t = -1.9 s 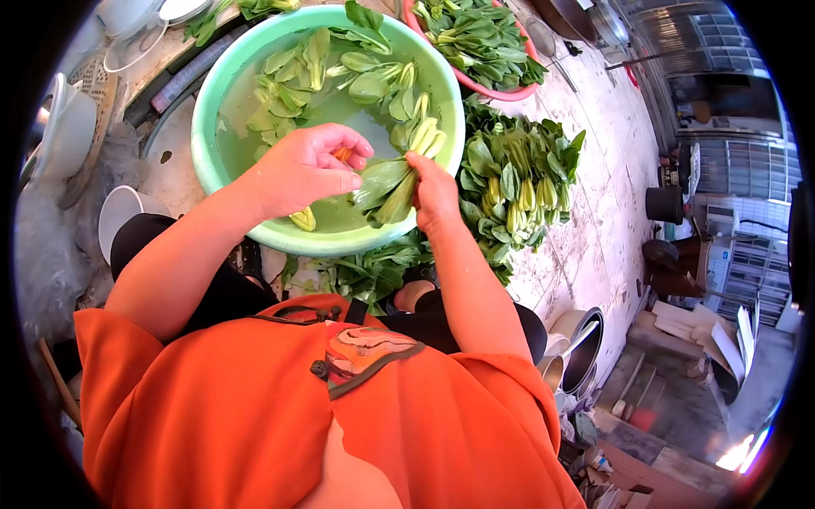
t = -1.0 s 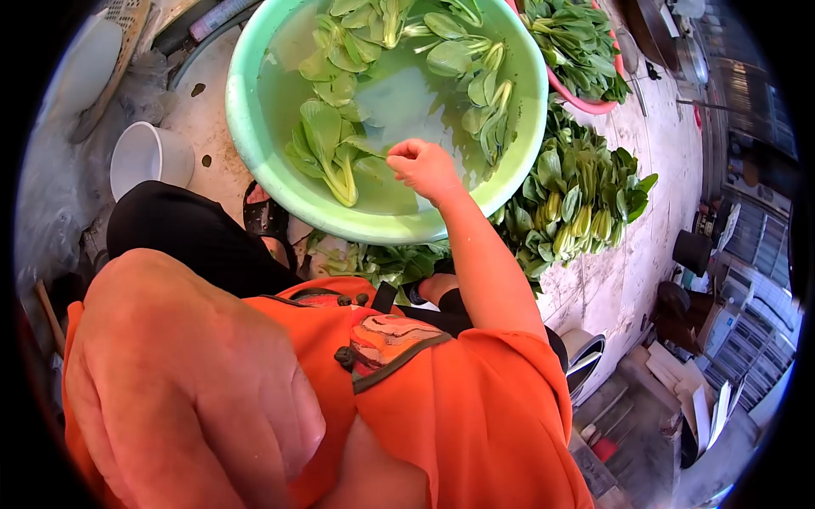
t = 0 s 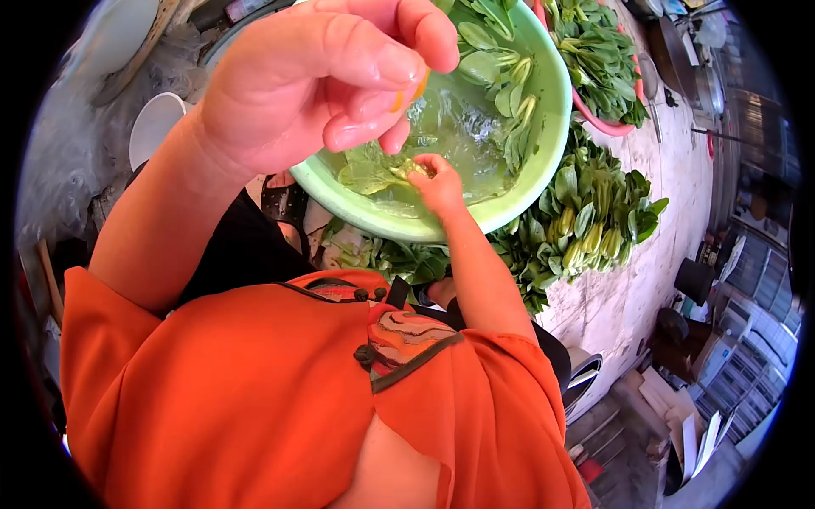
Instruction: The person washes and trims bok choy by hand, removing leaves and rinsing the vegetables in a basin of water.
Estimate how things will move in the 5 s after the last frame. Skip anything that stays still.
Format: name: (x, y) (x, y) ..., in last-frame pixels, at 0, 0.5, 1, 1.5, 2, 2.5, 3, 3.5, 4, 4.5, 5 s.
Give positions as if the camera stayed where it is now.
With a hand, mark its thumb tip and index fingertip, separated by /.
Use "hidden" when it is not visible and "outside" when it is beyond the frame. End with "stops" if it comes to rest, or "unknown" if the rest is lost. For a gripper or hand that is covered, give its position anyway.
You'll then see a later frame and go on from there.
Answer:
bok choy bunch: (379, 172) (399, 206) (369, 230) (400, 225) (385, 220) (385, 232) (408, 290) (451, 235) (459, 128) (422, 4) outside
left hand: (407, 47)/(434, 62) (454, 161)/(464, 121) (456, 164)/(458, 161) (461, 175)/(444, 135) (446, 170)/(435, 149) (457, 62)/(509, 125) (473, 142)/(497, 190) (466, 209)/(465, 173) (462, 102)/(465, 93) outside outside
right hand: (411, 178)/(417, 166) (467, 169)/(476, 146) (533, 129)/(515, 126) (483, 131)/(480, 130) (475, 160)/(466, 138) (448, 262)/(441, 232) (489, 151)/(490, 122) (484, 133)/(492, 119) (427, 141)/(408, 138) (483, 135)/(493, 121) (477, 90)/(488, 75)

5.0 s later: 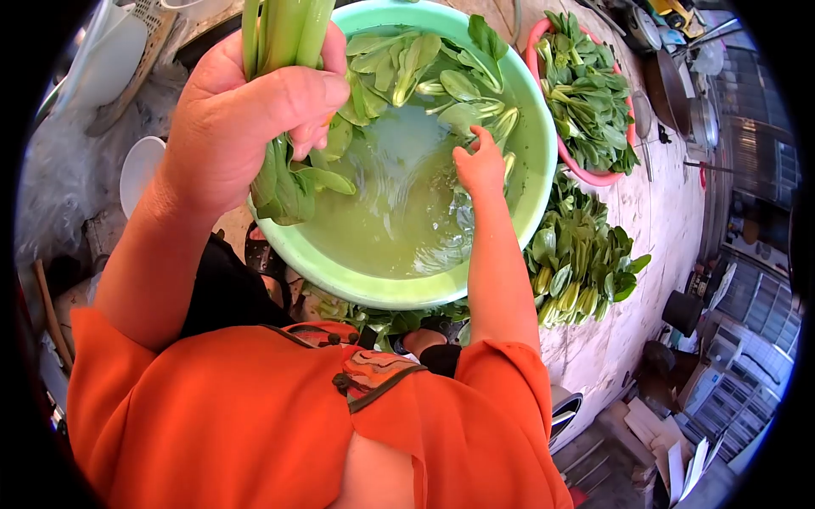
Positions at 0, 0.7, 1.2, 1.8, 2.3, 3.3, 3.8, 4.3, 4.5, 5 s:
bok choy bunch: (290, 89) (311, 71) (320, 80) (374, 116) (389, 319) (400, 321) (407, 304) (401, 310) (399, 301) (403, 288)
small bok choy: (474, 118) (437, 131) (415, 175) (402, 240) hidden hidden hidden hidden hidden hidden
left hand: (325, 80)/(337, 60) (346, 92)/(352, 77) (358, 105)/(361, 89) (413, 164)/(397, 115) (424, 359)/(440, 295) (434, 339)/(434, 323) (442, 313)/(450, 294) (441, 317)/(450, 300) (438, 304)/(446, 290) (426, 314)/(429, 284)
right hand: (455, 155)/(468, 136) (452, 151)/(465, 145) (428, 180)/(429, 176) (435, 236)/(434, 230) (451, 311)/(454, 294) (494, 308)/(475, 273) (441, 324)/(450, 309) (492, 322)/(482, 322) (472, 343)/(453, 348) (448, 336)/(486, 271)

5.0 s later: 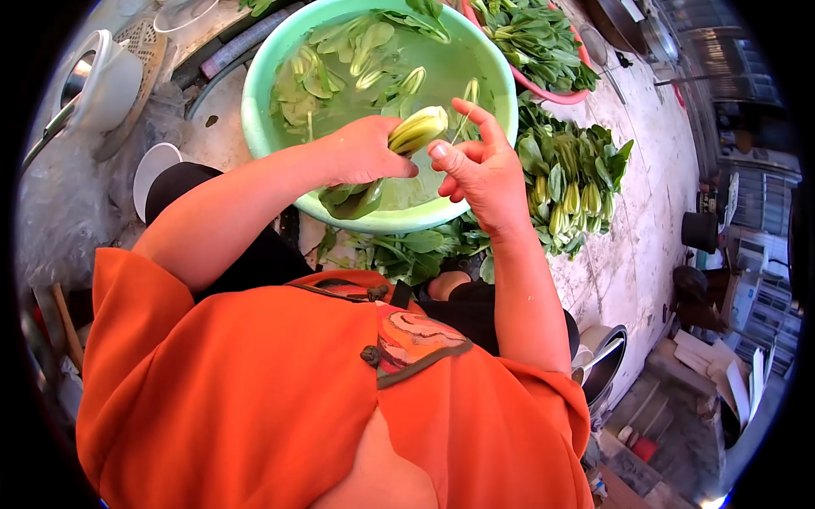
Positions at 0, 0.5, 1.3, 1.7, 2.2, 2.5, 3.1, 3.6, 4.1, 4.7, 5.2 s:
bok choy bunch: (392, 150) (384, 130) (406, 144) (399, 179) (394, 137) (412, 157) hidden hidden hidden hidden hidden
bok choy bunch: (469, 102) (469, 102) (469, 102) (469, 102) (469, 102) (469, 102) (469, 102) (469, 102) (410, 132) (382, 151) (303, 133)
left hand: (417, 163)/(415, 148) (410, 145)/(412, 106) (429, 176)/(422, 126) (405, 201)/(380, 169) (396, 172)/(387, 120) (404, 186)/(412, 125) (389, 108)/(393, 72) (358, 47)/(364, 34) (367, 53)/(371, 45) (348, 48)/(352, 41) (387, 104)/(378, 85)
right hand: (433, 147)/(455, 114) (398, 190)/(406, 176) (507, 127)/(450, 117) (418, 177)/(418, 169) (417, 162)/(415, 161) (419, 160)/(409, 162) (517, 128)/(516, 131) (462, 91)/(474, 86) (417, 124)/(429, 123) (392, 165)/(398, 157) (379, 122)/(373, 108)

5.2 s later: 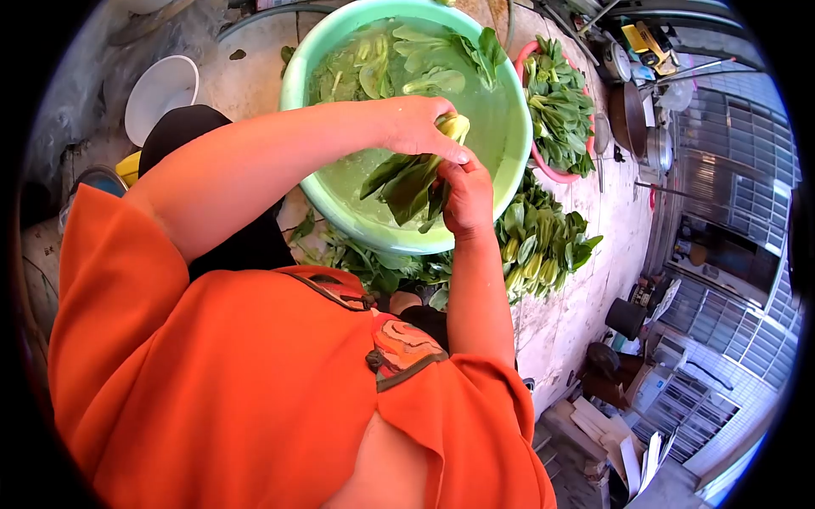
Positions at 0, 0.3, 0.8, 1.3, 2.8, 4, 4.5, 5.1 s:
bok choy bunch: (418, 172) (424, 185) (426, 199) (416, 178) (414, 202) (395, 177) (408, 175) (474, 36)
left hand: (464, 159)/(449, 125) (471, 155)/(450, 137) (463, 147)/(441, 158) (464, 158)/(437, 154) (458, 185)/(452, 201) (417, 181)/(400, 169) (424, 184)/(416, 176) (485, 20)/(480, 24)
right hand: (438, 162)/(437, 146) (448, 173)/(445, 152) (461, 186)/(449, 158) (447, 160)/(445, 140) (477, 153)/(467, 147) (452, 180)/(450, 172) (468, 161)/(461, 153) (404, 109)/(403, 115)

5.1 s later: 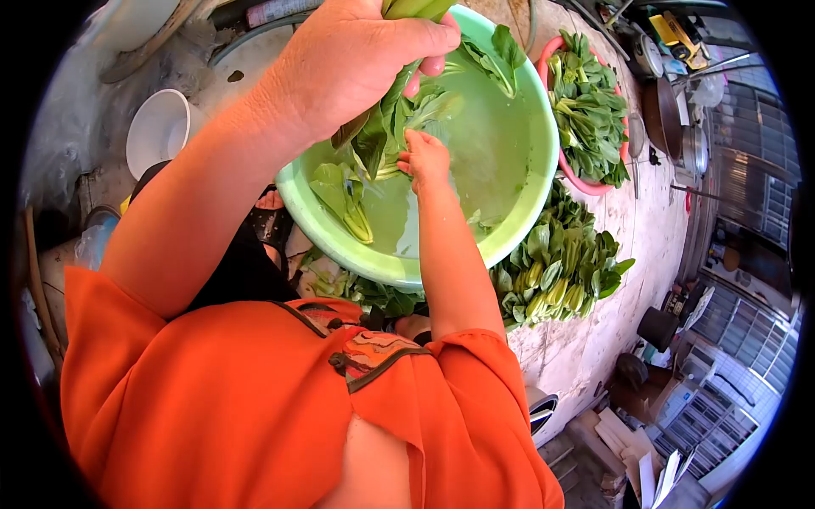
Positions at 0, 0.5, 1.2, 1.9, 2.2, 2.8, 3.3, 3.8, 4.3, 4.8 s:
bok choy bunch: (388, 83) (421, 45) (406, 52) (414, 109) (444, 186) (433, 260) (436, 264) (438, 248) (447, 264) (434, 235)
small bok choy: (430, 112) (425, 120) (434, 165) (460, 210) (435, 270) hidden hidden hidden hidden hidden
left hand: (453, 29)/(452, 33) (461, 35)/(460, 37) (456, 34)/(457, 39) (471, 98)/(467, 77) (473, 222)/(472, 175) (460, 275)/(457, 275) (449, 295)/(454, 277) (453, 277)/(447, 263) (463, 294)/(458, 287) (467, 246)/(457, 232)
right hand: (407, 129)/(409, 134) (395, 134)/(402, 140) (450, 179)/(455, 177) (503, 240)/(506, 222) (492, 266)/(492, 245) (514, 232)/(510, 227) (477, 233)/(491, 231) (516, 233)/(498, 237) (553, 270)/(547, 272) (408, 335)/(408, 318)

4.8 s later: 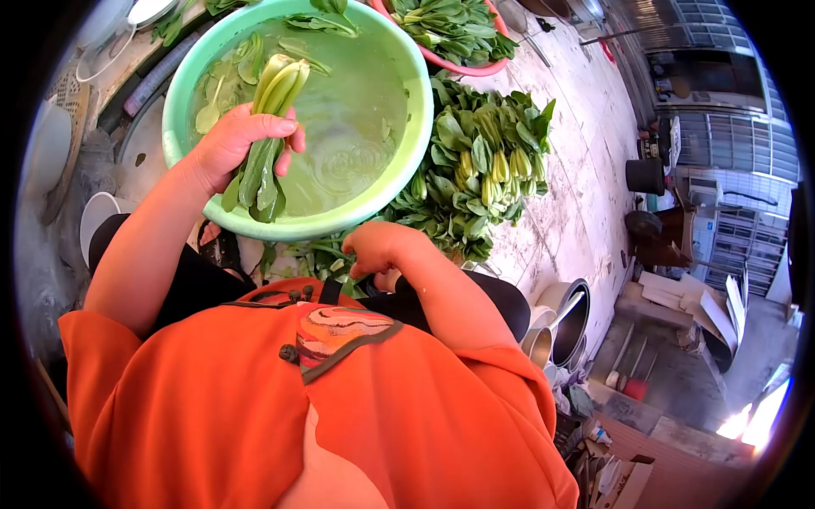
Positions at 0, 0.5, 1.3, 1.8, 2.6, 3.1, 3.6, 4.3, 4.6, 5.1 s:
bok choy bunch: (265, 134) (296, 150) (283, 138) (297, 186) (279, 123) (304, 166) (290, 151) (358, 120) hidden hidden
left hand: (292, 124)/(288, 124) (319, 144)/(317, 151) (311, 126)/(303, 134) (322, 210)/(319, 202) (301, 113)/(300, 118) (295, 179)/(293, 158) (302, 178)/(296, 138) (295, 136)/(303, 101) (289, 119)/(298, 95) (282, 146)/(288, 119)
right hand: (354, 265)/(349, 253) (326, 163)/(328, 161) (325, 169)/(298, 161) (301, 186)/(314, 155) (396, 124)/(379, 125) (331, 146)/(327, 138) (328, 157)/(326, 153) (378, 103)/(366, 103) (420, 4)/(415, 10) (345, 54)/(345, 51)

